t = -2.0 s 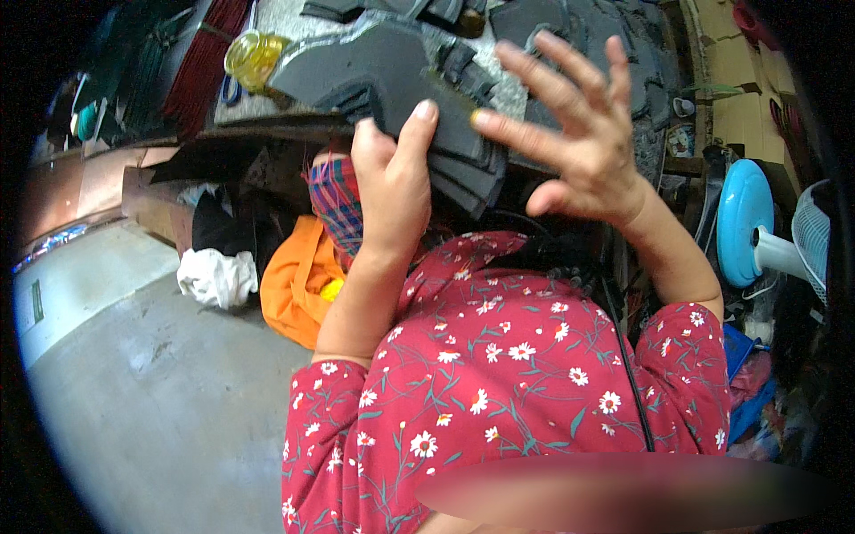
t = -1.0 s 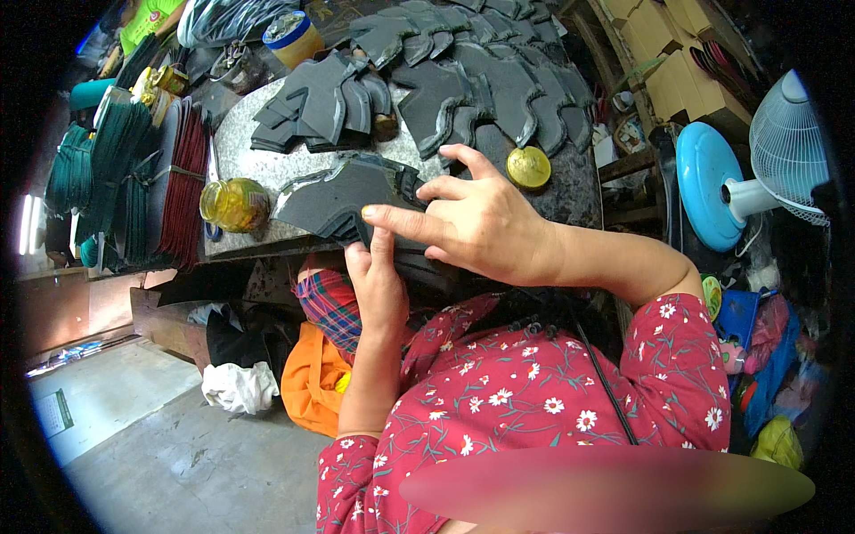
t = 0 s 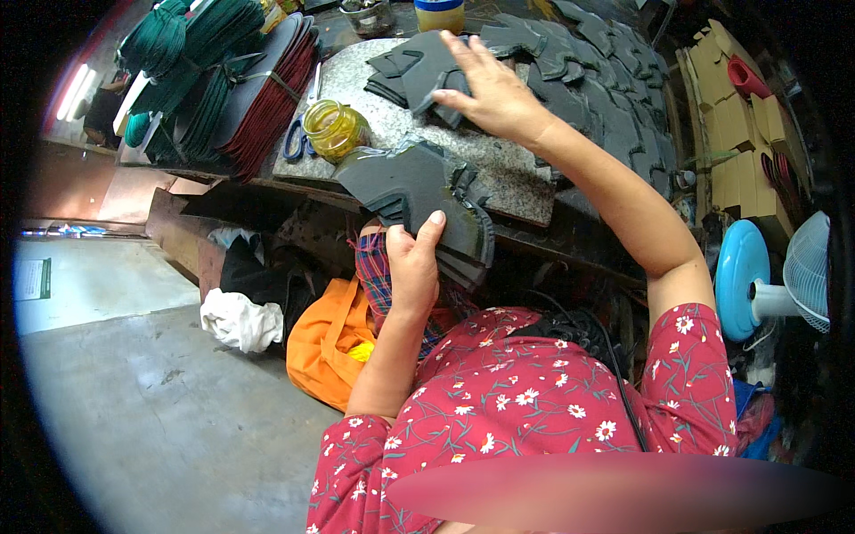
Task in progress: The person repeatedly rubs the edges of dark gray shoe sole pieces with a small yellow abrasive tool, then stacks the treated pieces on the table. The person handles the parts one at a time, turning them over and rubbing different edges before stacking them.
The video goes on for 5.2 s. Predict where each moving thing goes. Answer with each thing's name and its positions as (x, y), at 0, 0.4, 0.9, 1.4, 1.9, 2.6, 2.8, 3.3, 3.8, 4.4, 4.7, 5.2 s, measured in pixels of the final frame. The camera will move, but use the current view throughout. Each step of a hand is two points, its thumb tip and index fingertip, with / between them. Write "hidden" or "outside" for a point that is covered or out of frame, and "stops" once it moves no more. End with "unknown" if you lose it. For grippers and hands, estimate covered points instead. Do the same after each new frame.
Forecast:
stack of dark gray shoe pieces: (417, 190) (416, 191) (416, 188) (417, 188) (422, 194) (420, 181) (428, 168) (444, 182) (427, 167) (425, 192) stops
dark gray shoe piece: hidden hidden hidden hidden hidden hidden hidden (422, 125) (433, 95) (526, 19) outside hidden
plastic jar with blue rim: (440, 13) (440, 13) (440, 13) (372, 10) (347, 14) stops
wooden-handled hammer: (505, 118) (505, 118) (505, 118) (505, 118) (505, 118) (520, 81) (503, 110) (503, 114) stops
left hand: (437, 214)/(436, 204) (433, 212)/(431, 202) (439, 208)/(440, 199) (442, 214)/(443, 200) (442, 221)/(443, 208) (440, 204)/(438, 191) (457, 192)/(450, 176) (449, 190)/(450, 169) (432, 189)/(428, 177) (426, 210)/(423, 190) (428, 219)/(421, 196) (427, 222)/(421, 195)
right hand: (436, 92)/(447, 34) (453, 71)/(445, 22) (473, 17)/outside (372, 15)/outside (492, 24)/outside (515, 85)/(493, 30) (484, 99)/(470, 38) (456, 142)/(436, 49) (470, 101)/(455, 34) outside outside outside

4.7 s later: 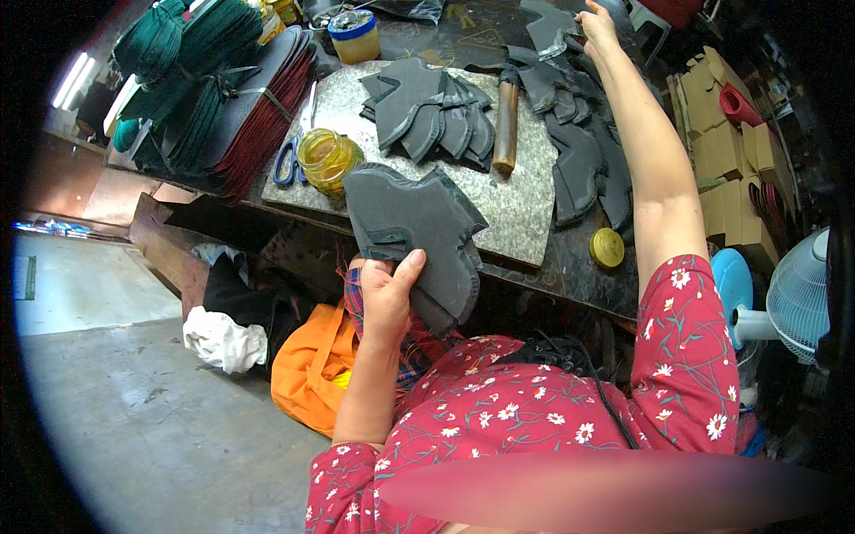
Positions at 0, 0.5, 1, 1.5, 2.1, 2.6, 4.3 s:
stack of dark gray shoe pieces: (417, 234) (419, 234) (421, 239) (414, 236) (472, 261) (494, 289) (457, 240)
left hand: (420, 255)/(414, 231) (420, 258)/(414, 230) (430, 263)/(427, 237) (420, 250)/(420, 228) (477, 261)/(467, 230) (497, 310)/(480, 238) (482, 268)/(484, 259)
right hand: (577, 20)/(585, 0) (540, 21)/outside (354, 162)/(327, 136) (368, 154)/(365, 127) (536, 232)/(493, 175) (581, 248)/(494, 200) (542, 243)/(514, 199)

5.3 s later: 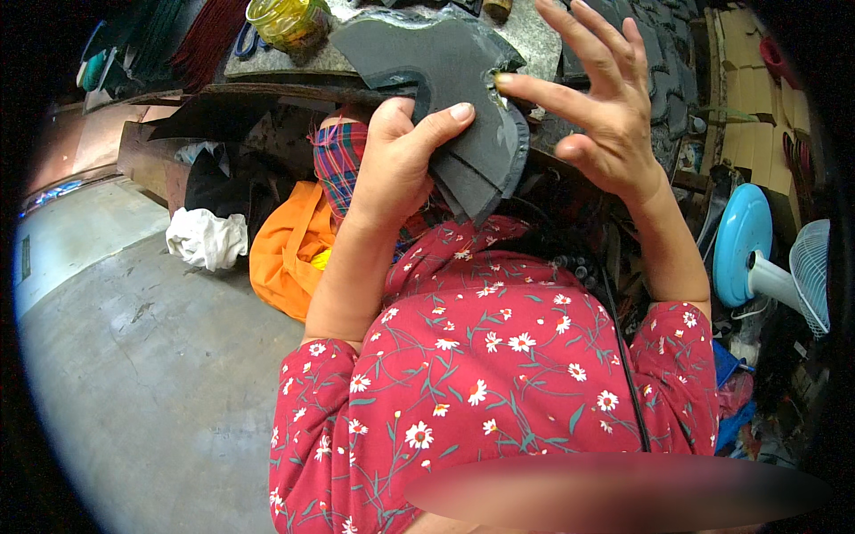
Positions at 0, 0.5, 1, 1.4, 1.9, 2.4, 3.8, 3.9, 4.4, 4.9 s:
stack of dark gray shoe pieces: (441, 83) (422, 73) (321, 83) (260, 118) (258, 96) (283, 69) (385, 93) (376, 99) (331, 104) (338, 100)
left hand: (464, 107)/(470, 91) (453, 90)/(458, 76) (357, 96)/(354, 78) (281, 125)/(275, 117) (294, 87)/(287, 74) (331, 69)/(327, 53) (410, 118)/(396, 85) (401, 125)/(384, 92) (325, 124)/(335, 105) (344, 123)/(344, 99)
right hand: (539, 148)/(517, 74) (572, 149)/(496, 99) (492, 178)/(443, 103) outside outside (450, 114)/(388, 43) unknown

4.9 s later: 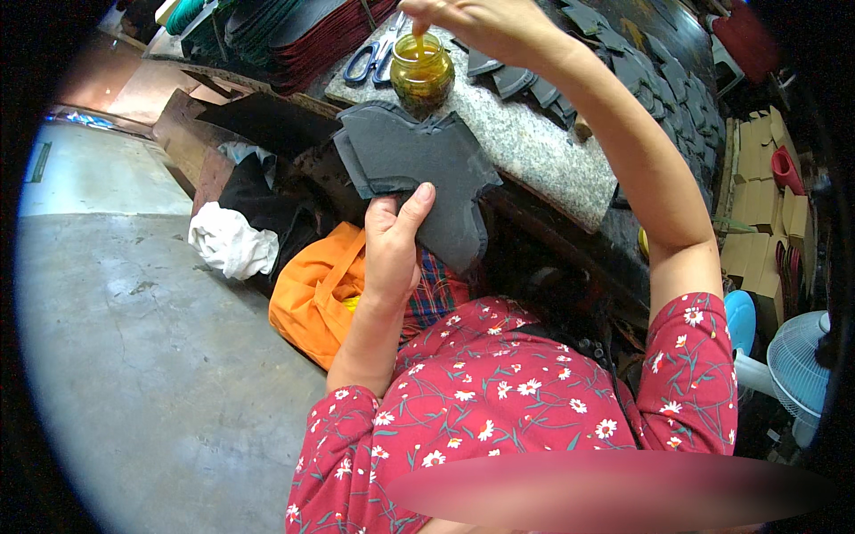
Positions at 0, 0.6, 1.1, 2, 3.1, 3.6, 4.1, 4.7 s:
stack of dark gray shoe pieces: (425, 167) (504, 200) (502, 214) (477, 204) (368, 166) (381, 158) (411, 148) (332, 161)
left hand: (427, 188)/(427, 167) (506, 196)/(506, 172) (501, 212)/(488, 159) (467, 188)/(468, 150) (370, 194)/(376, 147) (389, 174)/(384, 146) (431, 162)/(428, 137) (345, 171)/(335, 145)
right hand: (413, 25)/(410, 23) (529, 161)/(515, 96) (540, 157)/(514, 131) (565, 196)/(506, 172) (465, 88)/(450, 53) (437, 68)/(436, 46) (499, 165)/(474, 107) (443, 65)/(432, 57)

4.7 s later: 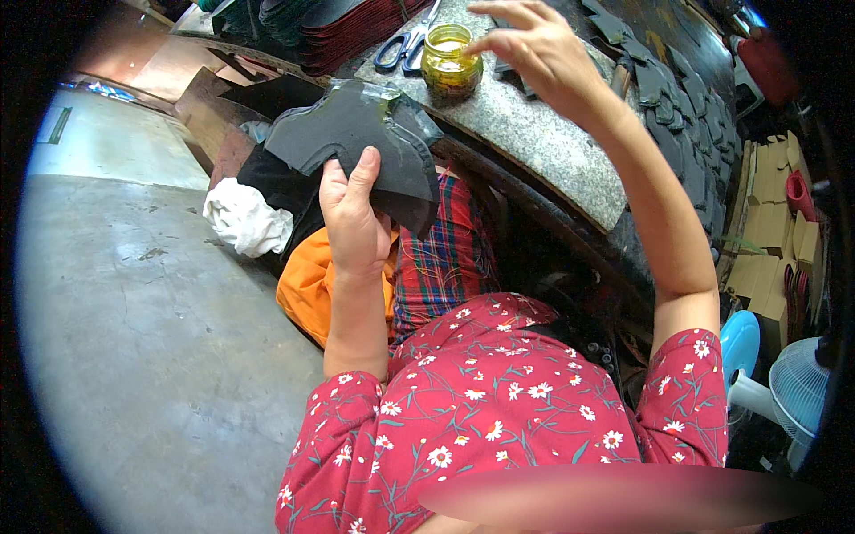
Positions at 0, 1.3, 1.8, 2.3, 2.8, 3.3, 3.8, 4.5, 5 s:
stack of dark gray shoe pieces: (361, 140) (440, 114) (430, 113) (440, 116) (451, 124) (513, 219) (500, 188) (474, 176) (469, 171)
dark gray shoe piece: hidden hidden hidden hidden hidden (562, 143) (599, 8) hidden hidden
left hand: (374, 152)/(365, 125) (468, 135)/(455, 106) (462, 124)/(449, 103) (473, 130)/(462, 108) (491, 155)/(478, 129) (532, 210)/(534, 177) (493, 209)/(495, 183) (477, 193)/(468, 162) (467, 175)/(457, 146)
right hand: (485, 54)/(471, 46) (575, 164)/(500, 126) (547, 240)/(511, 155) (585, 230)/(525, 165) (587, 223)/(542, 173) (587, 132)/(600, 55) outside (422, 38)/(429, 21) (502, 20)/(483, 7)

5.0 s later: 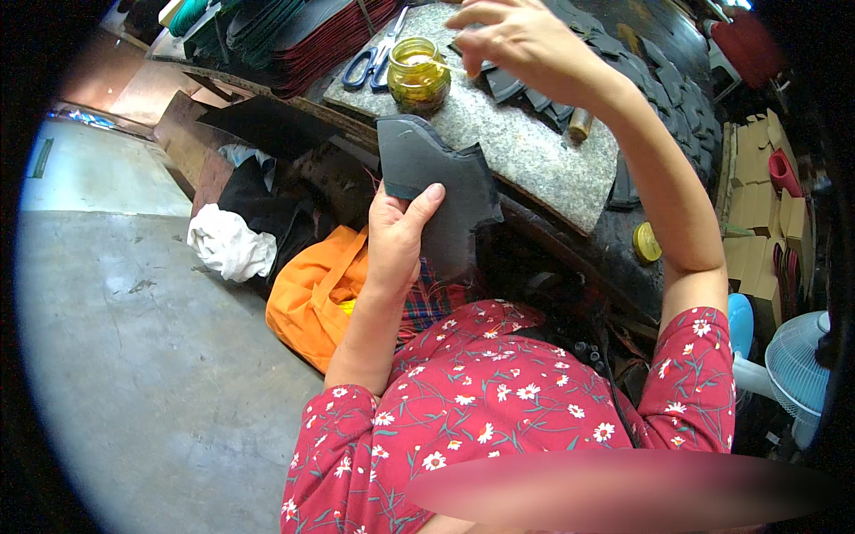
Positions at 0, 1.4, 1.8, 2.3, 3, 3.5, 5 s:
stack of dark gray shoe pieces: (441, 184) (453, 188) (453, 190) (454, 190) (470, 139) (475, 136) (546, 135)
fanned pile of dark gray shoe pieces: (524, 83) (524, 83) (524, 83) (524, 83) (502, 74) (530, 80) (601, 132)
left hand: (439, 188)/(428, 160) (446, 192)/(448, 164) (445, 193)/(447, 166) (446, 192)/(450, 168) (468, 145)/(466, 121) (475, 119)/(477, 106) (538, 157)/(502, 60)
right hand: (461, 34)/(444, 22) (435, 54)/outside (445, 45)/outside (509, 44)/(520, 7) (504, 80)/(513, 18) (512, 70)/(529, 31) (580, 171)/(617, 75)

